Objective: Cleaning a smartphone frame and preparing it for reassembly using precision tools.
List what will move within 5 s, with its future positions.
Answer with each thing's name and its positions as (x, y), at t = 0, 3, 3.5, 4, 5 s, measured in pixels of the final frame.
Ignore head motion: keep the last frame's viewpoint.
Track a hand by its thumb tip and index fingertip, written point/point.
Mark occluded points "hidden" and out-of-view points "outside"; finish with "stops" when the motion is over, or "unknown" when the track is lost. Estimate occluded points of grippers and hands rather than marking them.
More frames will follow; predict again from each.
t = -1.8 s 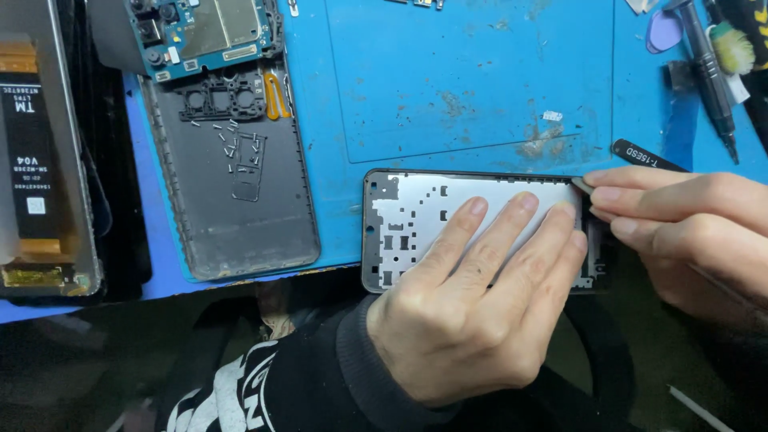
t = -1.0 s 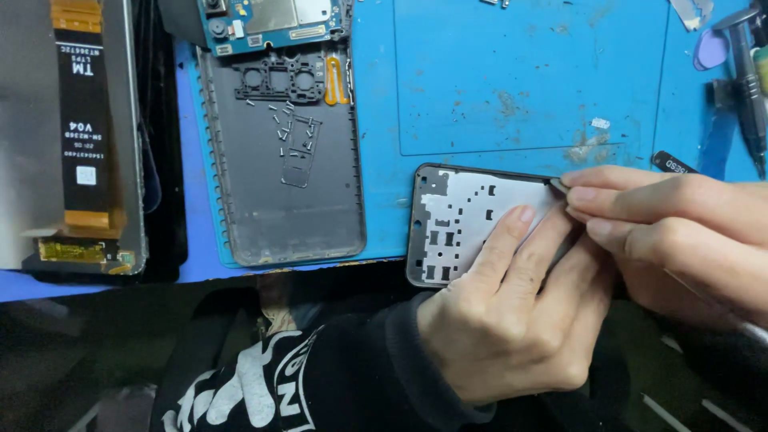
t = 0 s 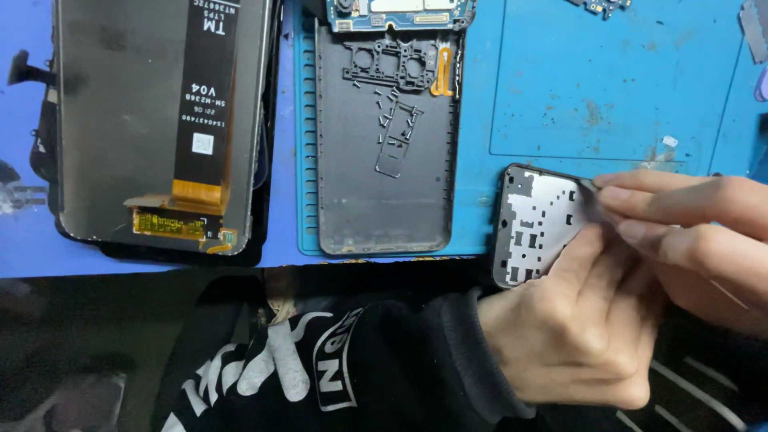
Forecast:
metal spatula pry tool: (674, 254) (657, 239) (640, 231) (657, 226) (624, 233)
left hand: (618, 344)/(629, 257) (621, 342)/(614, 286) (631, 347)/(604, 316) (630, 348)/(603, 316) (596, 314)/(575, 299)
right hand: (608, 246)/(634, 236) (602, 232)/(636, 223) (600, 252)/(611, 223) (679, 236)/(676, 229) (605, 225)/(609, 232)

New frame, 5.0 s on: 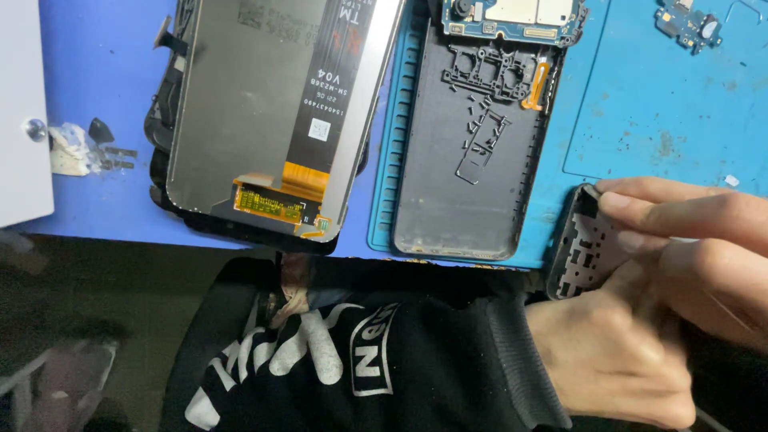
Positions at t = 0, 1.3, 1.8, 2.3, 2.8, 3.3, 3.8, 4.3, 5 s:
smartphone frame with silver plate: (622, 274) (618, 272) (617, 276) (621, 275) (623, 277) (641, 289) (664, 325) (666, 344) (730, 375)
metal spatula pry tool: (674, 269) (672, 265) (668, 227) (664, 189) (620, 185) (645, 197) (691, 179) (709, 207) outside
left hand: (630, 345)/(609, 327) (650, 375)/(642, 333) (658, 369)/(649, 326) (659, 352)/(662, 300) (658, 342)/(650, 314) (658, 359)/(652, 330) (672, 399)/(711, 376) (654, 399)/(694, 383) (698, 391)/(747, 377)
right hand: (658, 259)/(656, 265) (661, 298)/(644, 308) unknown

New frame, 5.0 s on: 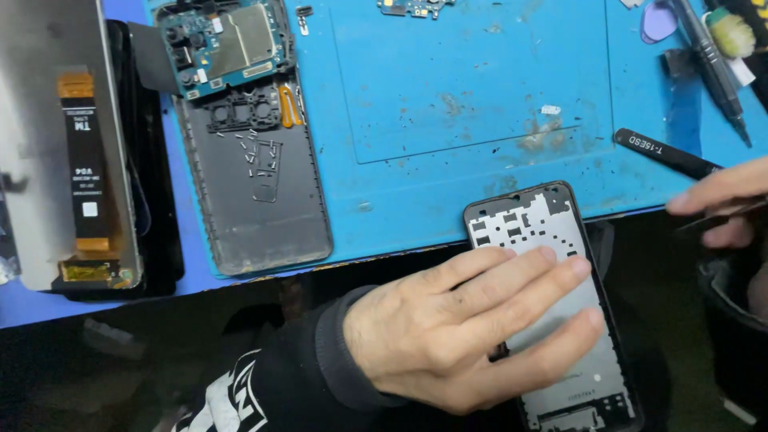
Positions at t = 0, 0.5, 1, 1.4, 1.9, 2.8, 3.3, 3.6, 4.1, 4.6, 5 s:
smartphone frame with silver plate: (552, 318) (578, 303) (569, 310) (568, 307) (561, 311) (561, 299) (559, 308) (553, 309) (551, 311) (573, 328) (572, 367)
metal spatula pry tool: (750, 209) (714, 227) (671, 294) (655, 280) (691, 278) (676, 302) (661, 265) (680, 271) (694, 246) (711, 217) (728, 186)
black tweezers: (690, 164) (690, 164) (690, 164) (690, 164) (690, 164) (690, 164) (690, 164) (690, 164) (690, 164) (690, 164) (752, 206)
left hand: (526, 341)/(565, 317) (548, 282)/(572, 285) (550, 289)/(552, 294) (551, 304)/(544, 302) (539, 299)/(539, 299) (534, 303)/(538, 294) (533, 302)/(536, 299) (534, 289)/(529, 300) (543, 290)/(544, 294) (566, 309)/(563, 314) (563, 373)/(574, 362)
right hand: (709, 191)/(679, 189) (666, 219)/(673, 219) (625, 236)/(617, 222) (621, 255)/(623, 244) (663, 258)/(635, 230) (646, 263)/(636, 247) (637, 246)/(632, 241) (653, 243)/(627, 218) unknown

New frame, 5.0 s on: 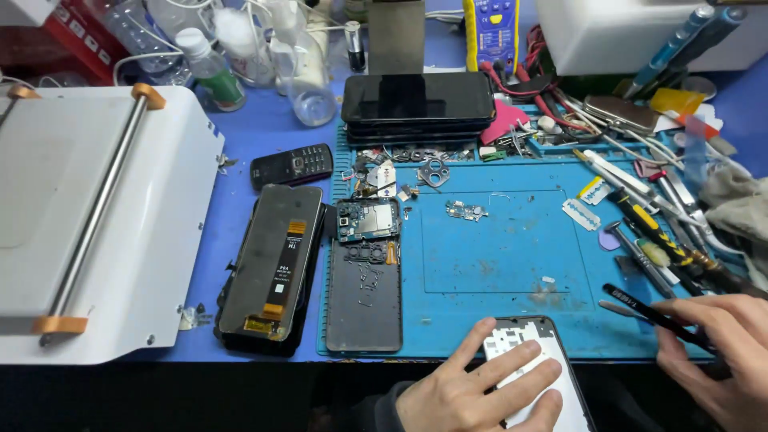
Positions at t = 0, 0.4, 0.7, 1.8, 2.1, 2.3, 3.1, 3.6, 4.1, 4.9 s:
smartphone frame with silver plate: (542, 406) (535, 404) (522, 379) (517, 367) (517, 365) (517, 366) (518, 372) (514, 367) stops
black tweezers: (662, 320) (671, 332) (659, 330) (630, 337) (610, 329) (613, 330) (602, 326) (611, 332) (589, 315) (596, 316)
left hand: (537, 412)/(542, 401) (535, 403)/(528, 396) (522, 380)/(514, 380) (520, 366)/(509, 374) (519, 362)/(509, 375) (521, 364)/(509, 376) (520, 379)/(505, 390) (518, 374)/(504, 384) stops
right hand: (661, 334)/(662, 303) (658, 333)/(650, 325) (624, 321)/(646, 324) (614, 330)/(620, 335) (610, 333)/(617, 329) (609, 334)/(614, 337) (596, 319)/(592, 323) (604, 322)/(598, 339) (578, 304)/(585, 315) (586, 306)/(579, 319)

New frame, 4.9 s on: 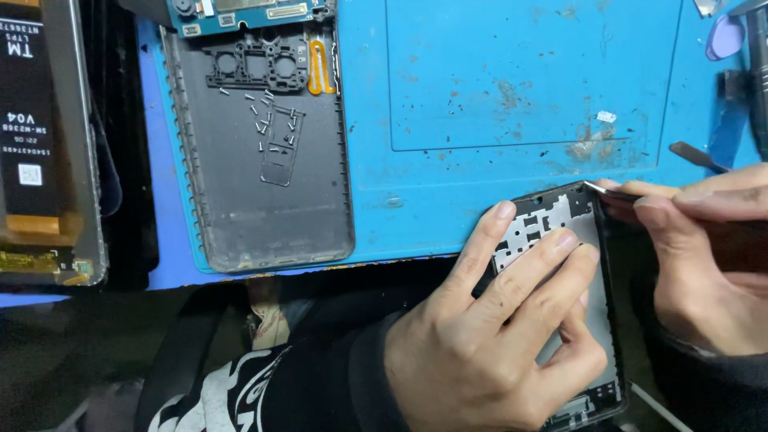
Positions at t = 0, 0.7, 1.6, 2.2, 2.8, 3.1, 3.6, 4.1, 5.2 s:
smartphone frame with silver plate: (557, 305) (565, 306) (567, 308) (566, 310) (571, 307) (567, 307) (569, 308) (547, 324) (539, 315)
black tweezers: (678, 209) (680, 219) (689, 224) (691, 219) (688, 219) (688, 208) (694, 219) (678, 220) (671, 227)
left hand: (564, 324)/(537, 330) (570, 311)/(553, 322) (580, 329)/(549, 334) (579, 331)/(558, 334) (585, 327)/(560, 333) (582, 329)/(555, 334) (581, 331)/(552, 335) (550, 327)/(531, 346) (542, 316)/(525, 341)
right hand: (661, 191)/(637, 208) (656, 200)/(641, 221) (652, 204)/(646, 205) (668, 193)/(642, 219) (657, 198)/(650, 213) (666, 187)/(662, 191) (673, 198)/(631, 192) (642, 200)/(619, 205) (637, 210)/(604, 211)

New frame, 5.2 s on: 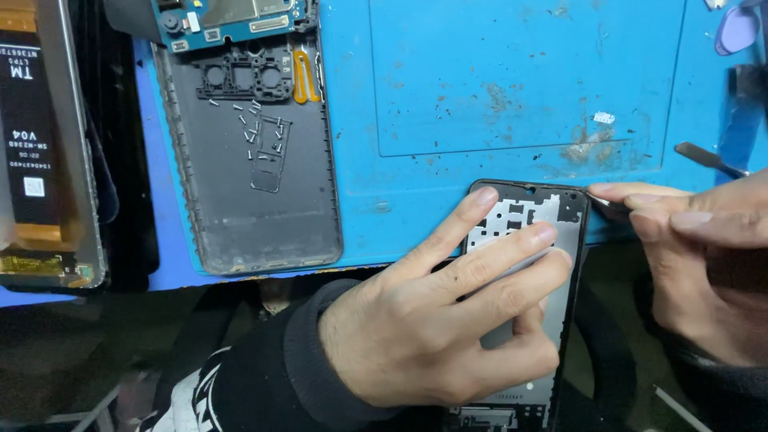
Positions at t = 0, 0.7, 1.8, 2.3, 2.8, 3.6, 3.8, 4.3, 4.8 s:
black tweezers: (680, 226) (682, 220) (690, 225) (672, 215) (671, 220) (683, 225) (675, 223) (679, 215) (686, 195)
right hand: (644, 207)/(610, 207) (649, 208)/(614, 204) (666, 210)/(624, 205) (639, 198)/(613, 200) (643, 204)/(618, 203) (656, 205)/(619, 201) (642, 201)/(615, 208) (650, 199)/(624, 208) (656, 184)/(627, 150)

